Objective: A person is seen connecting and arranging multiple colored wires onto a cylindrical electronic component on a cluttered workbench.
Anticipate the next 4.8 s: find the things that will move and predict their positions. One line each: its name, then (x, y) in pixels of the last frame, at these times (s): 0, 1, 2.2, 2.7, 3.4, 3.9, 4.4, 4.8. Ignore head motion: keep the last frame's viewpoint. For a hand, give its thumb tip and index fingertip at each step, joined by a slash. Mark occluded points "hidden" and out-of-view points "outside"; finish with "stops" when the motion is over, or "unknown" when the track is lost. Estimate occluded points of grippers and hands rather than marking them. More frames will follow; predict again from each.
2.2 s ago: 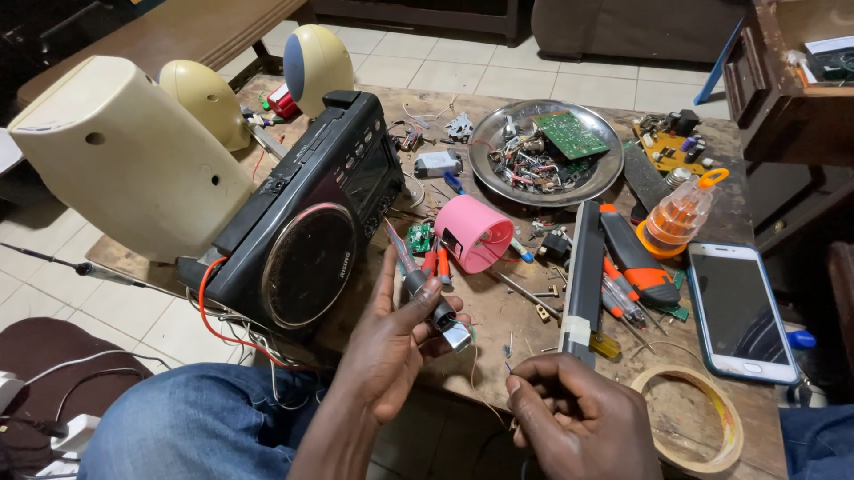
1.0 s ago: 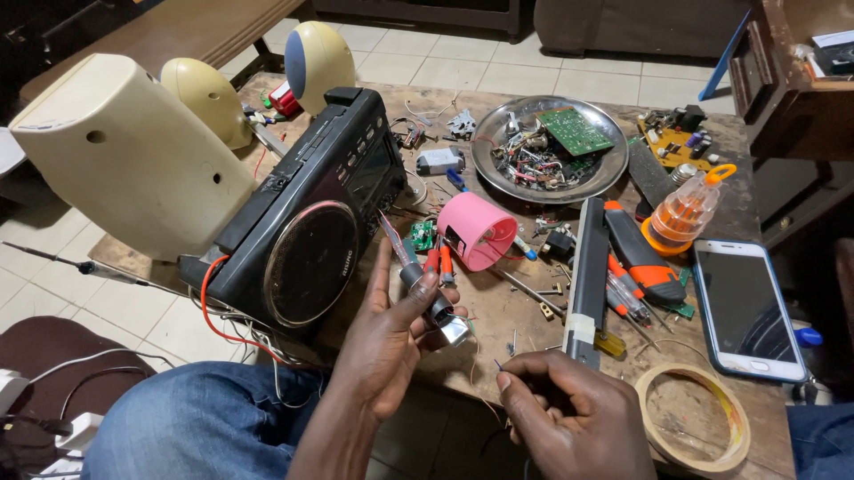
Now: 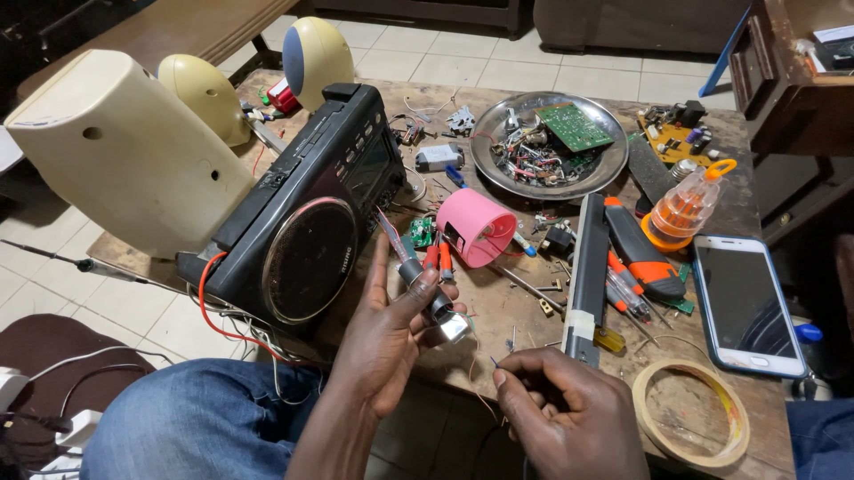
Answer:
black cylindrical component with clear tube and metal strip: (420, 283) (419, 281) (419, 280) (418, 281) (417, 280) (419, 280) (437, 282) (490, 333)
thin wire leads with blue connector: (500, 393) (485, 381) (491, 385) (487, 386) (485, 385) (489, 386) (515, 399) (548, 434)
left hand: (434, 276)/(383, 232) (434, 275)/(382, 230) (434, 277)/(384, 229) (435, 275)/(387, 228) (434, 277)/(385, 230) (435, 276)/(387, 231) (453, 292)/(412, 235) (508, 359)/(481, 262)
right hand: (501, 378)/(500, 379) (487, 359)/(486, 363) (495, 359)/(492, 360) (490, 362)/(489, 366) (486, 362)/(484, 364) (491, 362)/(489, 363) (520, 371)/(517, 372) (556, 406)/(554, 402)

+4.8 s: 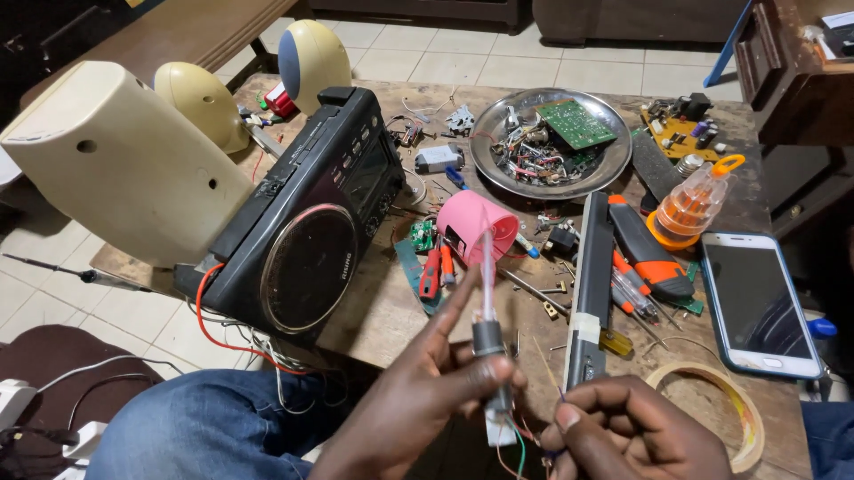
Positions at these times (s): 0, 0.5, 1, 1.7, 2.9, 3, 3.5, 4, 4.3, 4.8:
black cylindrical component with clear tube and metal strip: (488, 339) (504, 357) (492, 343) stops
thin wire leads with blue connector: (551, 440) (559, 454) (557, 459) (549, 475) outside stops
left hand: (507, 366)/(478, 265) (524, 380)/(495, 292) (516, 363)/(484, 282) (517, 363)/(483, 281) stops
right hand: (558, 410)/(556, 407) (569, 433)/(565, 434) (567, 444)/(568, 447) (554, 478)/outside outside outside outside outside outside outside

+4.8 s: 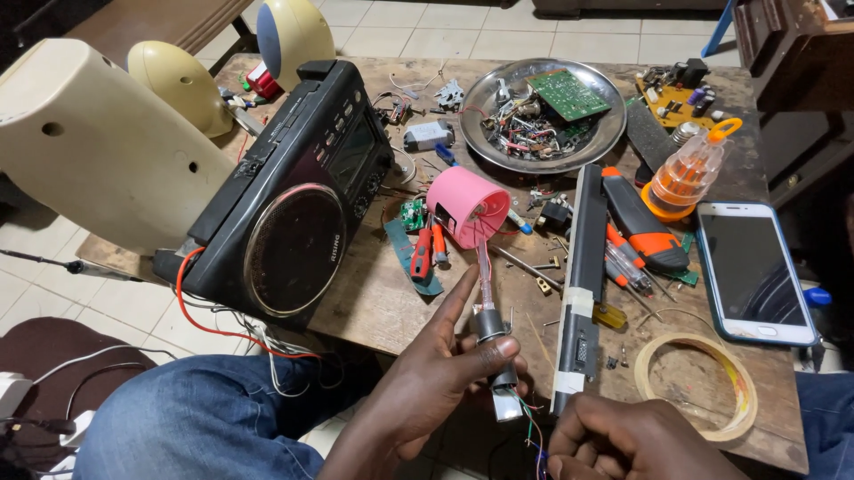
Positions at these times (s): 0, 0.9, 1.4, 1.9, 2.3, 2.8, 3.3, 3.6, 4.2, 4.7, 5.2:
right hand: (547, 466)/(564, 472) (549, 464)/(571, 471) (558, 456)/(573, 457) (560, 451)/(577, 454) (562, 448)/(576, 449) (569, 449)/(575, 455) (551, 460)/(570, 466) (546, 460)/(569, 466) (544, 460)/(566, 466) (544, 462)/(568, 469) (550, 459)/(571, 469)

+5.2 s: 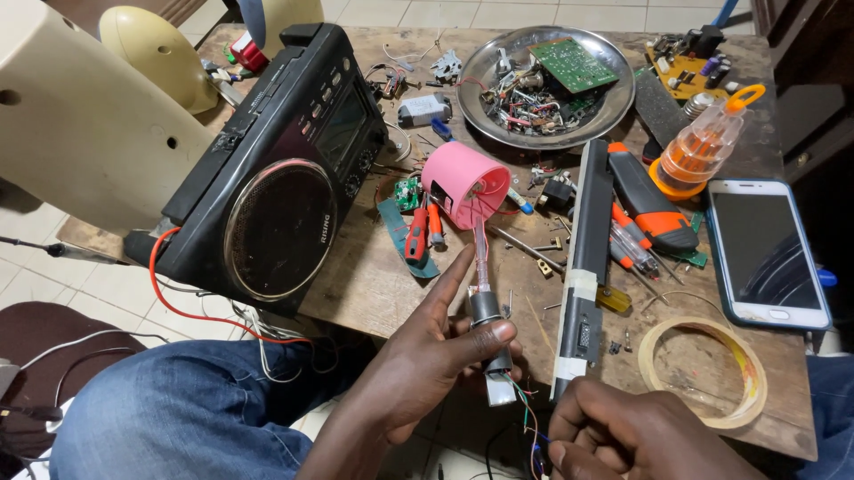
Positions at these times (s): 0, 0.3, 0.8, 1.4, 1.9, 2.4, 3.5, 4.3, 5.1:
black cylindrical component with clear tube and metal strip: (486, 305) (486, 306) (487, 306) (487, 307) (486, 305) (487, 306) (496, 316) (460, 280) (461, 284)
left hand: (511, 332)/(476, 241) (511, 331)/(477, 240) (511, 330)/(475, 241) (511, 331)/(477, 240) (510, 330)/(480, 239) (513, 332)/(483, 236) (521, 350)/(504, 250) (483, 309)/(450, 224) (484, 312)/(453, 229)
right hand: (549, 447)/(571, 457) (545, 449)/(566, 456) (547, 446)/(569, 457) (544, 453)/(568, 460) (554, 446)/(563, 452) (560, 451)/(571, 458) (552, 450)/(567, 457) (545, 431)/(544, 440) (529, 440)/(529, 446)

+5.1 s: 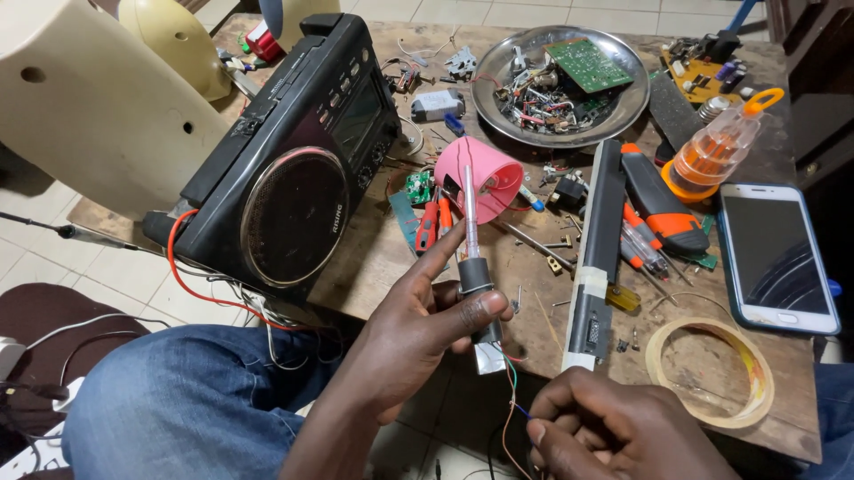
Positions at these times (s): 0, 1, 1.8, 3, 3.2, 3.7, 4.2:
black cylindrical component with clear tube and metal strip: (475, 275) (436, 254) (468, 283) (474, 277) (476, 275) (483, 280) (489, 283)
thin wire leads with blue connector: (532, 432) (546, 427) (557, 424) hidden hidden hidden hidden
left hand: (499, 302)/(467, 221) (451, 267)/(432, 208) (475, 294)/(475, 226) (471, 290)/(504, 209) (473, 289)/(505, 211) (484, 295)/(508, 216) (495, 294)/(513, 216)
right hand: (536, 432)/(536, 438) (543, 407)/(543, 411) (555, 376)/(541, 362) (574, 354)/(575, 302) (575, 350)/(567, 326) (565, 360)/(555, 339) (558, 366)/(552, 344)

